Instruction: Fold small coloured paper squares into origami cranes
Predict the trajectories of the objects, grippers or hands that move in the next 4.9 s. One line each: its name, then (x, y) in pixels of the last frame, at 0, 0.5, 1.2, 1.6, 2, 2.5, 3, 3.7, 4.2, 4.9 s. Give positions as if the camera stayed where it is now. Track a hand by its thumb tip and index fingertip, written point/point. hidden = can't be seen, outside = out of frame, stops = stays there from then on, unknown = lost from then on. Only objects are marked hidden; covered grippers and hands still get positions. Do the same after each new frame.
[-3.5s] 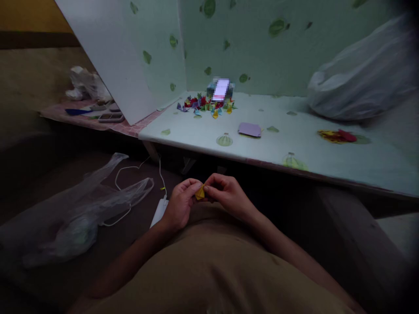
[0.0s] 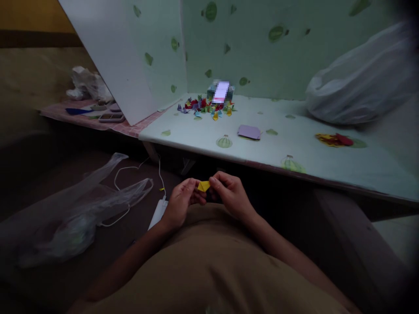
left hand: (196, 179)/(202, 185) (206, 185)/(204, 194) (203, 181)/(201, 189) (205, 181)/(201, 191) (204, 187)/(200, 179) (205, 184)/(203, 187) (203, 183)/(201, 184) (202, 182)/(196, 182) (202, 183)/(198, 182) (199, 184)/(196, 182)
right hand: (209, 178)/(213, 191) (205, 183)/(209, 192) (205, 183)/(208, 192) (207, 183)/(211, 193) (211, 177)/(215, 187) (203, 183)/(207, 187) (205, 181)/(208, 189) (204, 183)/(207, 186) stops

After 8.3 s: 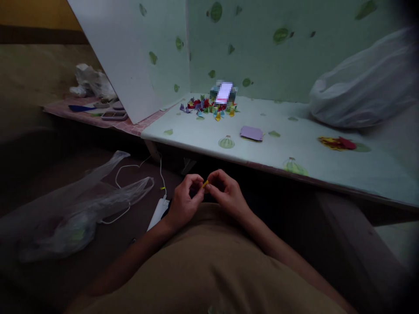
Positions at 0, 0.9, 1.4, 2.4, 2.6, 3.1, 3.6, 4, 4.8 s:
small folded yellow paper: (205, 184) (202, 181) (201, 181) (201, 187) (201, 193) (205, 184) (207, 186) (207, 189) (205, 191)
left hand: (204, 188)/(203, 182) (201, 184)/(199, 185) (202, 184)/(199, 185) (203, 186)/(201, 186) (201, 184)/(199, 190) (207, 188)/(200, 184) (207, 190)/(203, 195) (206, 189)/(206, 193) (203, 187)/(201, 197)
right hand: (206, 186)/(207, 184) (203, 187)/(204, 184) (206, 182)/(204, 186) (202, 190)/(205, 195) (203, 190)/(206, 196) (206, 184)/(209, 190) (204, 186)/(208, 189) (208, 182)/(211, 188) (206, 183)/(209, 193)

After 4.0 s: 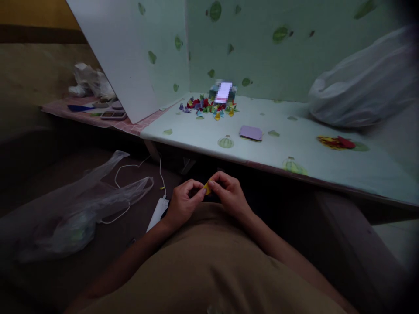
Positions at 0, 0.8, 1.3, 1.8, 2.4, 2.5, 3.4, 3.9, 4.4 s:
left hand: (205, 189)/(206, 192) (203, 186)/(200, 197) (202, 186)/(198, 185) (199, 185)/(198, 185) (200, 184)/(198, 185) (200, 184)/(198, 185) (202, 188)/(207, 184) (198, 184)/(198, 182) (197, 183)/(196, 183)

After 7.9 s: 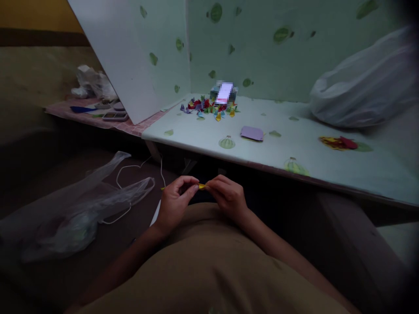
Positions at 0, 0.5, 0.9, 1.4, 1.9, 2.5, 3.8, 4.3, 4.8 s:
left hand: (198, 185)/(199, 183) (202, 185)/(196, 183) (200, 184)/(193, 184) (200, 185)/(189, 187) (199, 186)/(188, 189) (201, 187)/(202, 184) (201, 188)/(199, 190) (202, 189)/(200, 193) (204, 191)/(200, 197)

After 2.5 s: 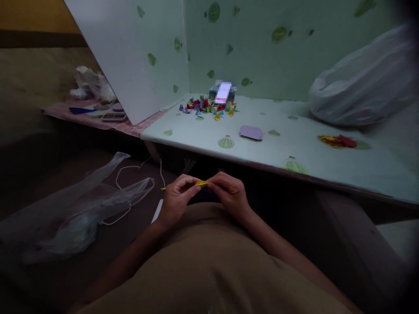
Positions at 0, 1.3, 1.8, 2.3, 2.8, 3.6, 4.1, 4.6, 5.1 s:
left hand: (201, 186)/(201, 184) (200, 188)/(199, 190) (202, 189)/(200, 193) (204, 191)/(200, 197) (202, 188)/(200, 193) (203, 184)/(201, 192) (206, 190)/(204, 195) (204, 190)/(201, 189) (205, 191)/(202, 188)
right hand: (208, 184)/(207, 189) (206, 189)/(205, 186) (207, 187)/(206, 187) (208, 180)/(209, 188) (201, 189)/(207, 198) (201, 188)/(207, 194) (207, 182)/(210, 189) stops

